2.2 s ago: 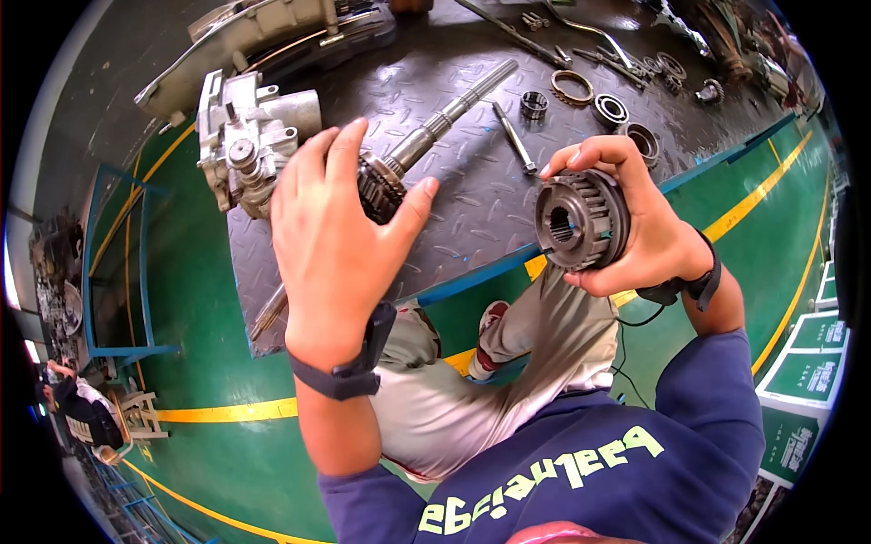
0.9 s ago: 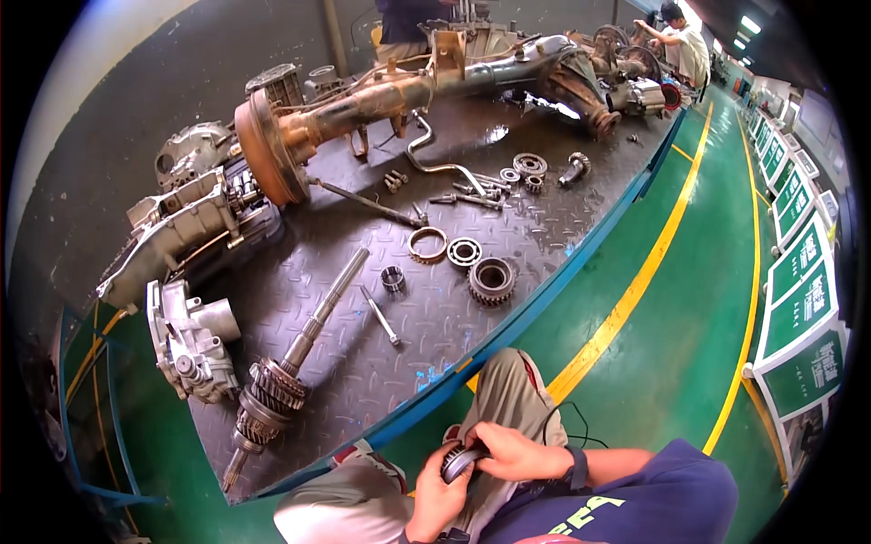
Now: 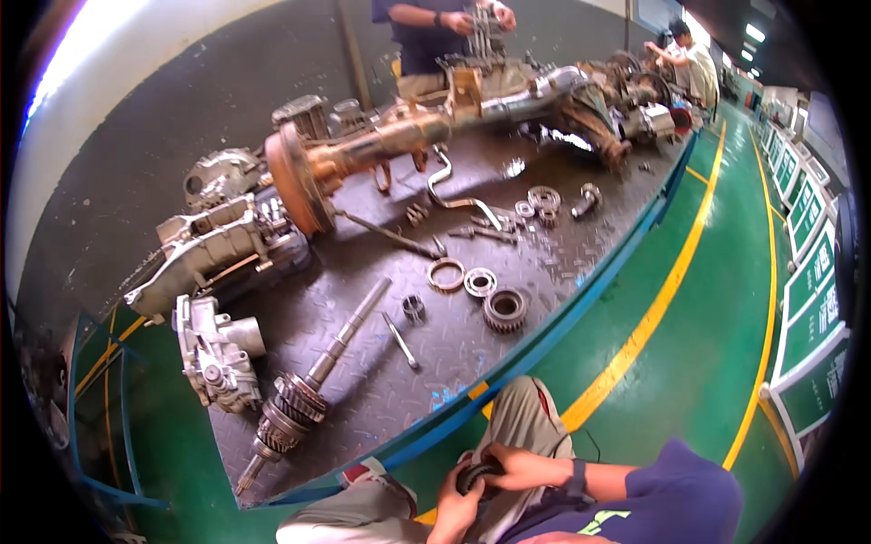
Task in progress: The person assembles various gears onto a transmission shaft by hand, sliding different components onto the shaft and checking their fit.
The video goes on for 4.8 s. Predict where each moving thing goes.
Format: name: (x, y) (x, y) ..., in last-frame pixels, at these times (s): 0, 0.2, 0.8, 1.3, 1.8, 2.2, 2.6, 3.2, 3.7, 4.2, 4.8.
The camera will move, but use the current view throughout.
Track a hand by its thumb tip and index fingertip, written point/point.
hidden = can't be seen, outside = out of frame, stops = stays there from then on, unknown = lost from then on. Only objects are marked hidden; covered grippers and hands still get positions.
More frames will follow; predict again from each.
splined transmission shaft with gears: (299, 398) (299, 398) (299, 398) (299, 398) (299, 398) (291, 408) (309, 393) (306, 400) (214, 403) (201, 413) (225, 413)
internally toothed synchronizer sleeve: (476, 476) (488, 452) (392, 314) (403, 306) (403, 311) (454, 315) (452, 318) stops
toothed synchronizer hub: (471, 471) (483, 446) (386, 294) (396, 285) (398, 280) (398, 280) (398, 280) (398, 280) (398, 280) hidden hidden
left hand: (482, 475)/(469, 459) (488, 462)/(481, 430) (380, 328)/(360, 302) (387, 307)/(372, 299) (382, 313)/(371, 307) (379, 356)/(331, 322) (337, 420)/(268, 379) (335, 413)/(270, 383) (292, 379)/(189, 373) (295, 395)/(186, 384) (206, 430)/(173, 387)
right hand: (483, 477)/(483, 459) (493, 458)/(499, 433) (399, 317)/(411, 303) (407, 297)/(419, 279) (416, 297)/(416, 284) (445, 292)/(457, 276) (359, 322)/(368, 304) (308, 381)/(290, 375) (212, 405)/(191, 372) (209, 401)/(196, 314) (325, 305)/(308, 248)

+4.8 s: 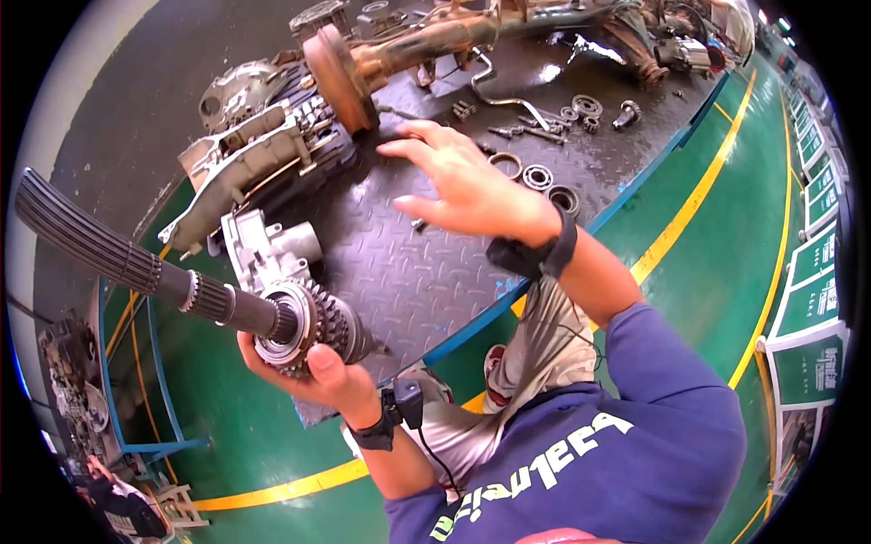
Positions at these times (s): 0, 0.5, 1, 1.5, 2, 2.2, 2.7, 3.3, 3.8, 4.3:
splined transmission shaft with gears: (302, 326) (295, 317) (334, 309) (354, 309) (331, 296) (352, 283) (313, 304) (284, 331) (298, 293) (369, 306)
internally toothed synchronizer sleeve: (515, 218) (515, 218) (515, 218) (515, 218) (515, 218) (515, 218) (515, 218) (515, 218) (498, 201) (240, 53)
toothed synchronizer hub: hidden (461, 177) (285, 85) (58, 241) (237, 330) (276, 331) (280, 365) (284, 319) (252, 327) (317, 352)
left hand: (307, 352)/(243, 312) (294, 346)/(244, 302) (349, 357)/(280, 298) (391, 344)/(292, 297) (349, 328)/(240, 288) (398, 293)/(251, 295) (328, 371)/(260, 298) (280, 358)/(258, 294) (300, 340)/(249, 292) (421, 337)/(293, 294)
right hand: (404, 200)/(385, 144) (464, 197)/(449, 163) (392, 19)/(301, 12) unknown

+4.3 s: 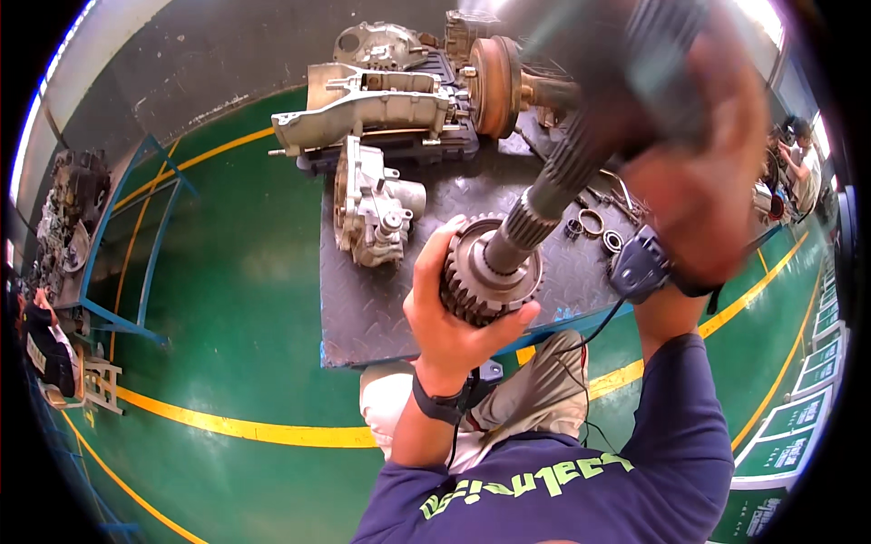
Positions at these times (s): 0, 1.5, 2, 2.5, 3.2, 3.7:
splined transmission shaft with gears: (493, 265) (483, 267) (477, 266) (477, 270) (479, 271) (471, 266)
internally toothed synchronizer sleeve: (619, 57) (479, 261) (471, 256) (476, 260) (471, 263) (461, 259)
toothed synchronizer hub: (493, 265) (480, 276) (473, 274) (474, 278) (475, 279) (468, 274)
left hand: (541, 302)/(451, 220) (504, 301)/(433, 230) (492, 319)/(427, 234) (482, 327)/(431, 228) (490, 332)/(426, 236) (501, 324)/(422, 231)
right hand: (633, 123)/(643, 15) (454, 318)/(478, 159) (461, 318)/(445, 169) (466, 323)/(450, 178) (453, 324)/(452, 178) (431, 314)/(454, 172)

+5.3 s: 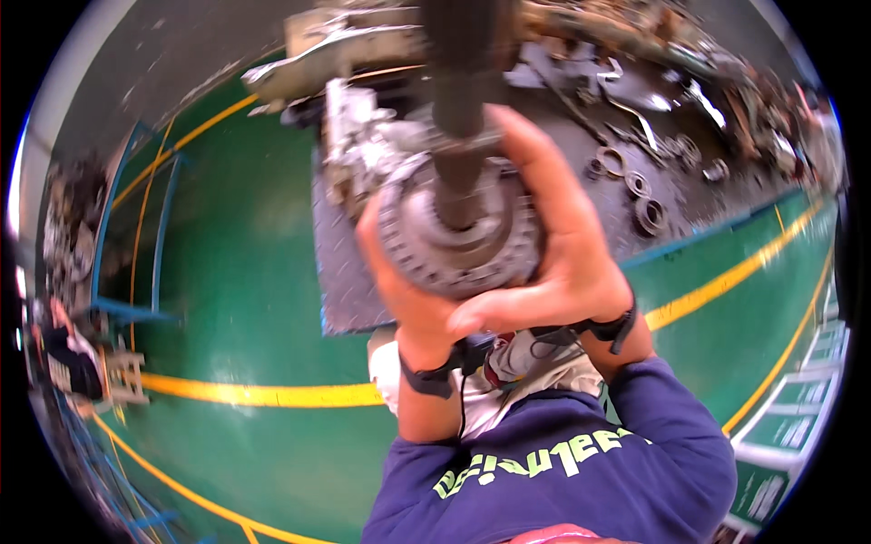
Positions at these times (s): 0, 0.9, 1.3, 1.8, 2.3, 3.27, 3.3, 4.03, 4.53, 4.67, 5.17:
splined transmission shaft with gears: (460, 215) (428, 194) (438, 197) (457, 193) (407, 174) (341, 234) (340, 235) (368, 236) (388, 213) (379, 202) (492, 180)
internally toothed synchronizer sleeve: (459, 224) (430, 203) (438, 205) (457, 201) (412, 184) (306, 225) (302, 227) (342, 228) (364, 202) (373, 200) (491, 187)
toothed synchronizer hub: (459, 224) (430, 201) (438, 199) (457, 193) (409, 174) (286, 218) (283, 221) (326, 222) (352, 193) (365, 193) (494, 178)
dark helical gear: (649, 215) (627, 213) (627, 132) (558, 203) (535, 226) stops
left hand: (504, 258)/(386, 188) (497, 249)/(376, 180) (498, 244)/(380, 176) (517, 237)/(392, 173) (479, 223)/(356, 164) (337, 261)/(316, 183) (332, 268)/(313, 188) (395, 268)/(337, 195) (419, 250)/(347, 182) (437, 251)/(346, 183) (537, 238)/(439, 150)
right hand: (451, 331)/(468, 100) (617, 228)/(639, 197) (618, 186)/(635, 82) (551, 224)/(566, 174) (526, 251)/(547, 200) (523, 251)/(549, 199) (522, 251)/(548, 198) (558, 239)/(561, 205) (578, 204)/(583, 183) (587, 206)/(590, 184) unknown

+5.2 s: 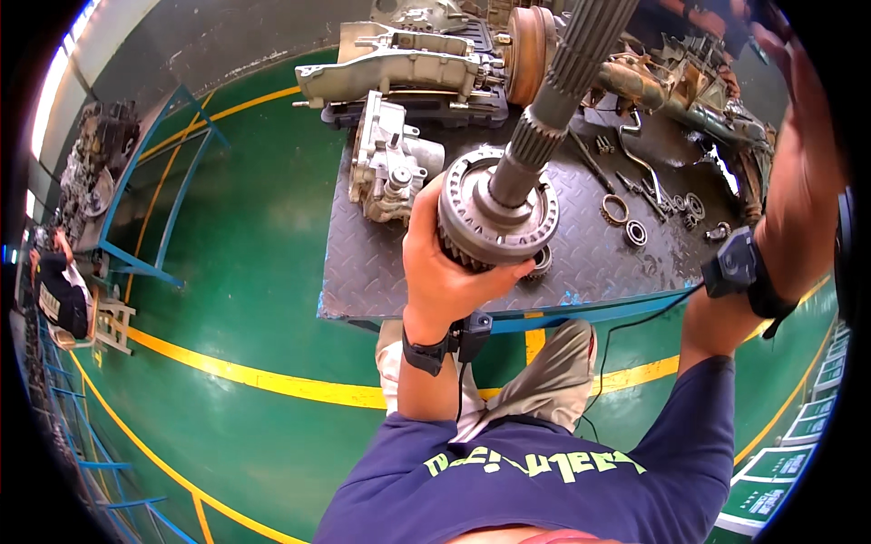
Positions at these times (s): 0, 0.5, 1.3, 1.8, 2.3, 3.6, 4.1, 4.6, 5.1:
splined transmission shaft with gears: (499, 201) (502, 194) (493, 201) (474, 195) (424, 193) (463, 199) (469, 192) (452, 183) (461, 182)
internally toothed synchronizer sleeve: (497, 207) (498, 203) (490, 207) (474, 203) (426, 199) (462, 204) (468, 199) (453, 178) (459, 184)
toothed synchronizer hub: (501, 200) (502, 193) (493, 199) (475, 194) (424, 196) (463, 197) (469, 191) (453, 166) (462, 171)
small needle roller bearing: hidden hidden (500, 178) (477, 175) (421, 186) (464, 183) (472, 174) (465, 139) (470, 148)
brass synchronizer ring: (615, 209) (615, 209) (615, 209) (615, 209) (615, 209) (720, 49) (439, 41) (447, 165) (468, 167)
left hand: (529, 259)/(460, 167) (532, 256)/(460, 166) (527, 255)/(444, 167) (510, 251)/(422, 171) (475, 246)/(390, 178) (503, 256)/(416, 175) (505, 244)/(425, 168) (499, 221)/(414, 155) (505, 229)/(418, 154)

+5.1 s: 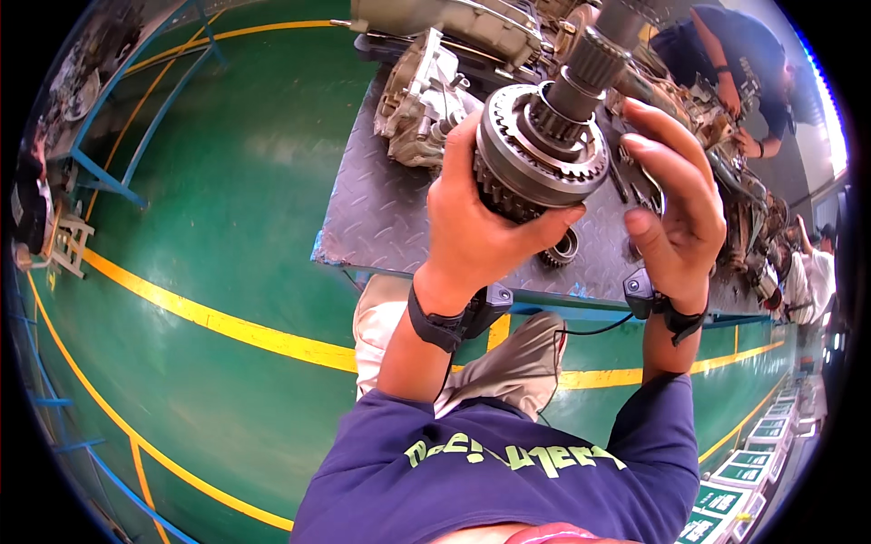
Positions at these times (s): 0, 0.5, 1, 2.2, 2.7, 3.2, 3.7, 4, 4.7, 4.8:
splined transmission shaft with gears: (544, 147) (550, 156) (565, 183) (566, 169) (566, 168) (562, 167) (533, 157) (501, 130) (499, 138) (506, 144)
internally toothed synchronizer sleeve: (542, 148) (546, 161) (562, 187) (558, 176) (558, 174) (557, 171) (526, 176) (500, 149) (497, 159) (502, 167)
toothed synchronizer hub: (548, 136) (552, 152) (568, 179) hidden hidden hidden hidden hidden hidden hidden
dark helical gear: (559, 246) (558, 247) hidden (614, 125) (607, 128) (589, 134) (551, 131) (504, 101) (504, 113) (513, 121)
small needle roller bearing: (558, 117) (560, 138) (575, 170) hidden hidden hidden hidden hidden hidden hidden
brass synchronizer ring: (550, 135) (550, 152) (565, 176) (570, 163) (571, 163) (568, 161) hidden hidden hidden hidden
steel ball bearing: (639, 247) (639, 247) (639, 247) (639, 247) (639, 247) (639, 247) (642, 243) (644, 241) (648, 235) (663, 214)
left hand: (577, 207)/(501, 104) (571, 218)/(505, 117) (581, 239)/(527, 138) (587, 232)/(521, 122) (598, 236)/(527, 120) (589, 229)/(521, 119) (566, 221)/(491, 118) (539, 196)/(458, 113) (541, 206)/(452, 110) (544, 211)/(458, 112)
right hand: (617, 208)/(630, 136) (546, 266)/(549, 218) unknown

